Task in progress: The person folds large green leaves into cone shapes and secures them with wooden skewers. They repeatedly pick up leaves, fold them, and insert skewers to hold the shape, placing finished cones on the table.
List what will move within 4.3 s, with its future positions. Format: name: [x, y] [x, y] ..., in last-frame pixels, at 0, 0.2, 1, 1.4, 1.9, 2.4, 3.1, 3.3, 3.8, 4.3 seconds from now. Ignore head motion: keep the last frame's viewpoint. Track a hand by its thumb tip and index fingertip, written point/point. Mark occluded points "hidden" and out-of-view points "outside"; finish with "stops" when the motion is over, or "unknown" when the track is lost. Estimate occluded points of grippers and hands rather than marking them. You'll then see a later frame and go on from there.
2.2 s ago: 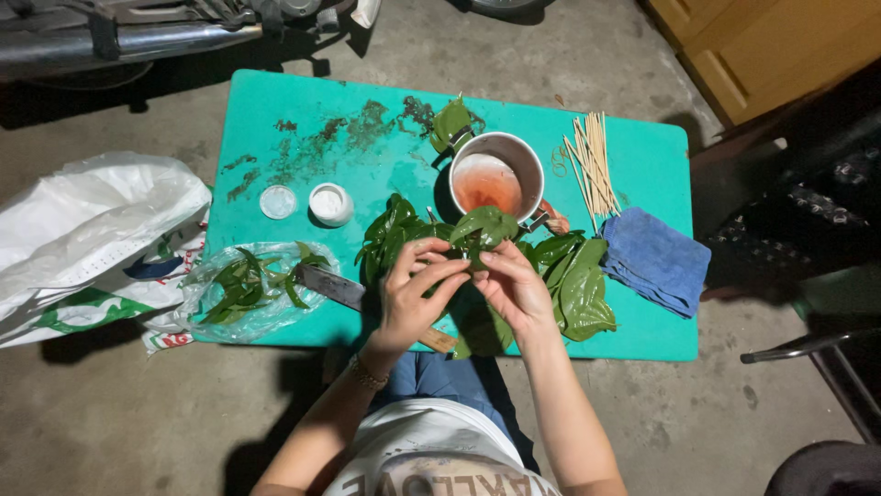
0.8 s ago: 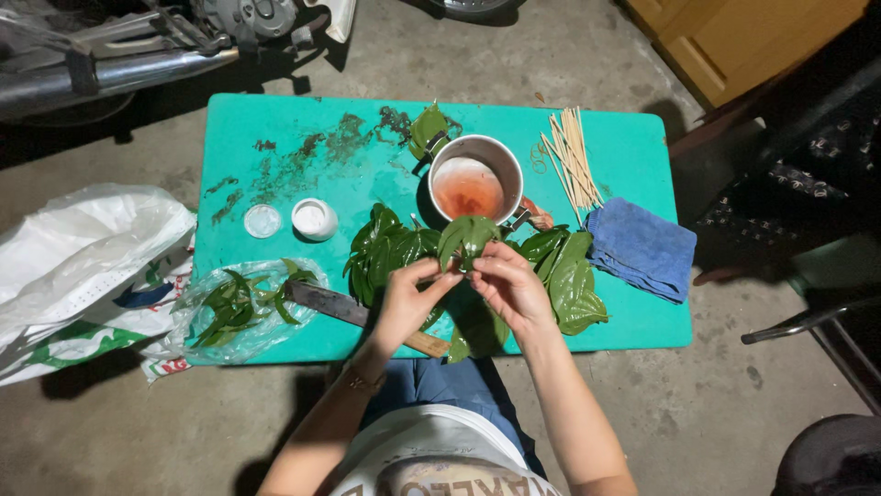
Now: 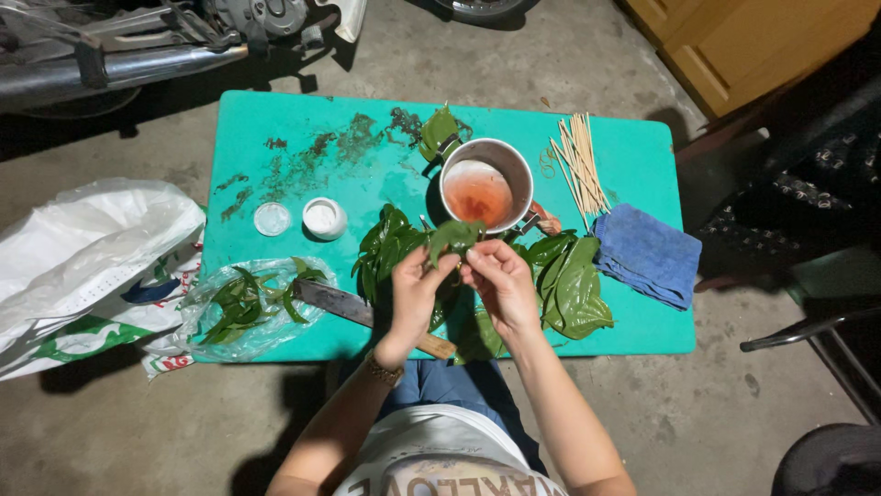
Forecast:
folded green leaf: [453, 240] [450, 237] [447, 254] [443, 260] [437, 253] [420, 256] [413, 258] [423, 261] [396, 281] [317, 338]
left hand: [453, 259]/[452, 241] [449, 255]/[453, 240] [460, 275]/[459, 260] [457, 272]/[452, 255] [452, 265]/[452, 251] [436, 257]/[436, 251] [431, 268]/[434, 260] [430, 273]/[432, 265] [386, 299]/[381, 290] [305, 338]/[300, 334]
right hand: [473, 257]/[474, 252] [469, 258]/[473, 246] [473, 264]/[476, 253] [472, 263]/[479, 257] [465, 257]/[466, 241] [451, 264]/[450, 252] [437, 270]/[442, 260] [442, 266]/[448, 259] [403, 293]/[403, 276] [345, 353]/[343, 347]

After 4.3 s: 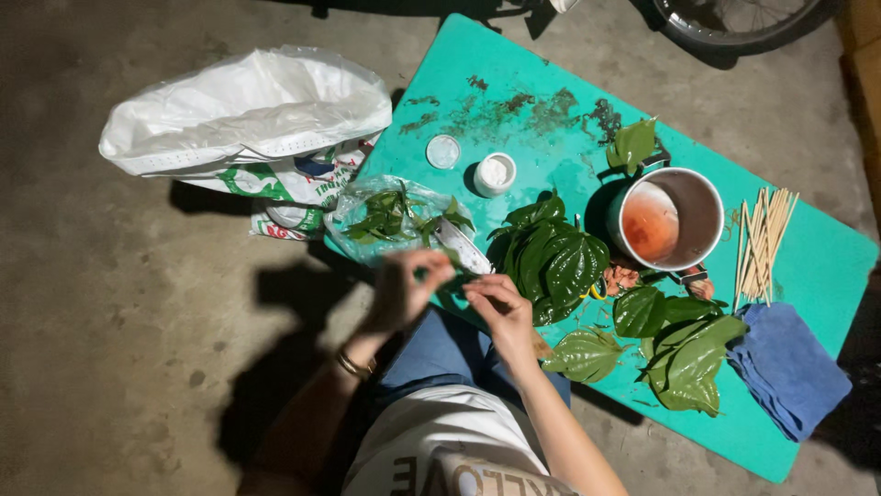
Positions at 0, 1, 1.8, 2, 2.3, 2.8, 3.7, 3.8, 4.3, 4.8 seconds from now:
folded green leaf: [456, 273] [442, 221] [443, 223] [444, 224] [448, 227] [445, 220] [591, 305] [600, 306] [646, 330] [661, 315]
knife with wooden handle: [472, 258] [498, 294] [505, 303] [506, 302] [506, 304] [511, 307] [522, 303] stops
left hand: [448, 268]/[443, 262] [439, 233]/[432, 227] [439, 233]/[434, 220] [440, 236]/[437, 222] [442, 240]/[441, 223] [444, 235]/[441, 218] [576, 314]/[589, 294] [588, 314]/[600, 295] [632, 327]/[642, 293] [631, 294]/[634, 289]
right hand: [472, 299]/[471, 292] [523, 350]/[534, 329] [528, 364]/[541, 346] [525, 364]/[538, 347] [525, 364]/[540, 346] [528, 360]/[542, 342] [578, 318]/[601, 278] [587, 321]/[605, 289] [626, 333]/[641, 312] [657, 328]/[677, 312]

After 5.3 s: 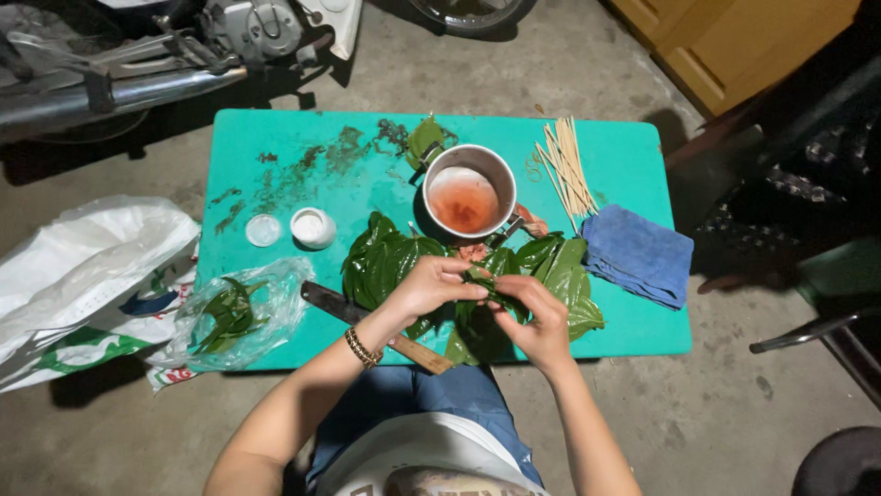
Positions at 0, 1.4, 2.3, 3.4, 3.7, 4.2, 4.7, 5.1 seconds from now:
folded green leaf: [496, 293] [588, 293] [565, 262] [543, 312] [567, 296] [528, 299] [501, 272] [484, 267]
thin rubber band: hidden hidden hidden [521, 255] [502, 298] hidden hidden hidden
left hand: [480, 290]/[488, 272] [524, 164]/[523, 161] [548, 166]/[547, 157] [498, 220]/[504, 219] [471, 284]/[488, 280] [505, 294]/[535, 277] [486, 296]/[487, 288] [485, 283]/[487, 268]
right hand: [495, 303]/[500, 286] [597, 307]/[607, 293] [584, 275]/[585, 252] [562, 313]/[544, 289] [571, 307]/[553, 278] [530, 286]/[539, 285] [524, 274]/[534, 281] [502, 281]/[514, 285]

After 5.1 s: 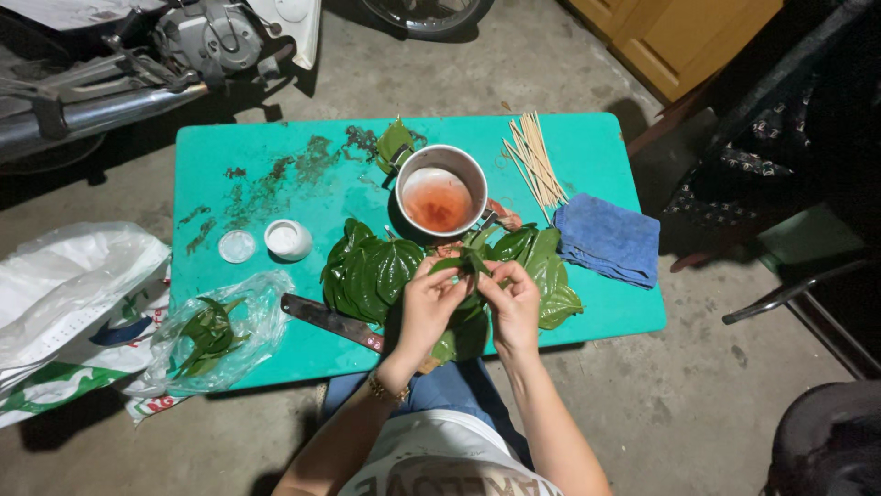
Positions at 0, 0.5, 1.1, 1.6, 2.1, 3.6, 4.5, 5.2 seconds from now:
folded green leaf: [464, 266] [460, 264] [468, 266] [463, 265] [453, 269] [442, 263] [446, 267] [484, 243]
left hand: [465, 282]/[466, 267] [449, 277]/[453, 280] [468, 299]/[458, 292] [464, 291]/[465, 277] [455, 288]/[458, 269] [442, 277]/[445, 267] [446, 287]/[451, 245] [430, 309]/[420, 319]
right hand: [482, 278]/[494, 282] [467, 284]/[482, 286] [473, 286]/[490, 285] [473, 280]/[486, 279] [471, 280]/[478, 278] [453, 295]/[453, 259] [464, 286]/[458, 271] [497, 254]/[491, 243]

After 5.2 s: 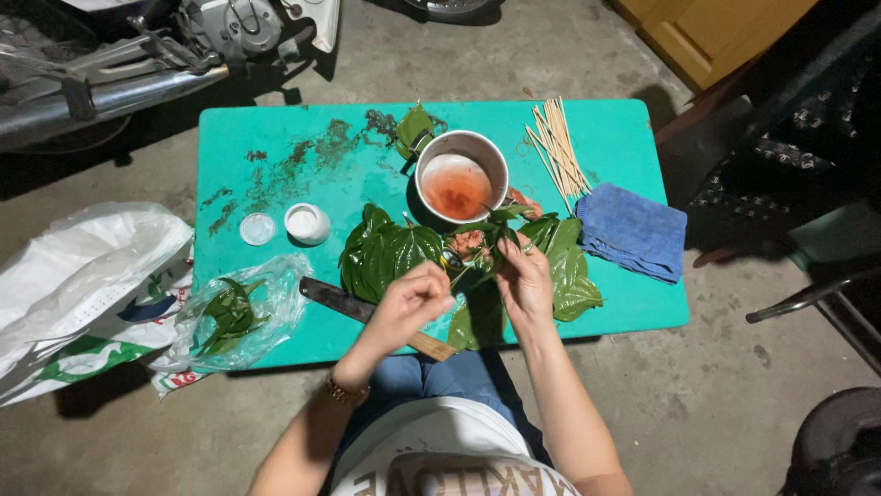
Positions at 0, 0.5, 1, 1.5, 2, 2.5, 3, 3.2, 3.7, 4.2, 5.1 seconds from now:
folded green leaf: [497, 233] [491, 247] [490, 247] [470, 272] [467, 298] [468, 294] [462, 286] [478, 277] [463, 273] [458, 260] [254, 290]
thin rubber band: [460, 276] [456, 277] [460, 270] [454, 281] [447, 293] [452, 285] hidden hidden hidden hidden hidden
left hand: [441, 298]/[430, 308] [423, 267]/[442, 242] [445, 286]/[452, 231] [452, 306]/[452, 233] [455, 331]/[462, 255] [454, 295]/[461, 270] [451, 305]/[463, 267] [453, 300]/[466, 263] [446, 285]/[447, 265] [438, 277]/[430, 257] [237, 318]/[210, 310]
right hand: [510, 244]/[505, 233] [502, 248]/[493, 238] [499, 256]/[491, 249] [475, 281]/[470, 264] [462, 318]/[457, 296] [462, 312]/[461, 293] [463, 299]/[467, 277] [464, 289]/[467, 268] [468, 283]/[465, 248] [500, 239]/[478, 243] [432, 291]/[430, 293]

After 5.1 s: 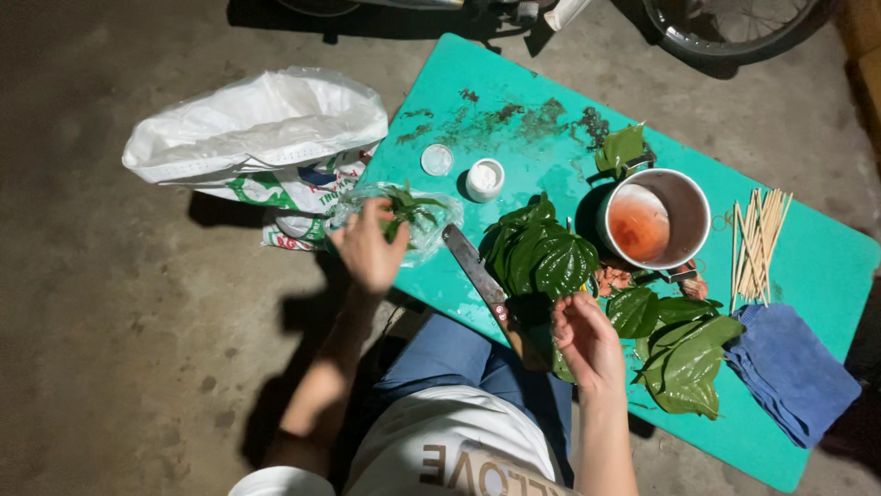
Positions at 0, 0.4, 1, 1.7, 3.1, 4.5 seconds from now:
flat green leaf: [621, 149] [621, 149] [621, 149] [621, 149] [583, 301] [587, 264]
left hand: [403, 227]/[387, 209] [414, 217]/[392, 204] [557, 268]/[554, 259] [596, 168]/[589, 169] [585, 255]/[588, 257] [579, 277]/[588, 274]
right hand: [583, 303]/[578, 303] [607, 317]/[602, 318] [678, 360]/[675, 358] [630, 344]/[623, 342] [618, 312]/[620, 286] [597, 286]/[634, 262]

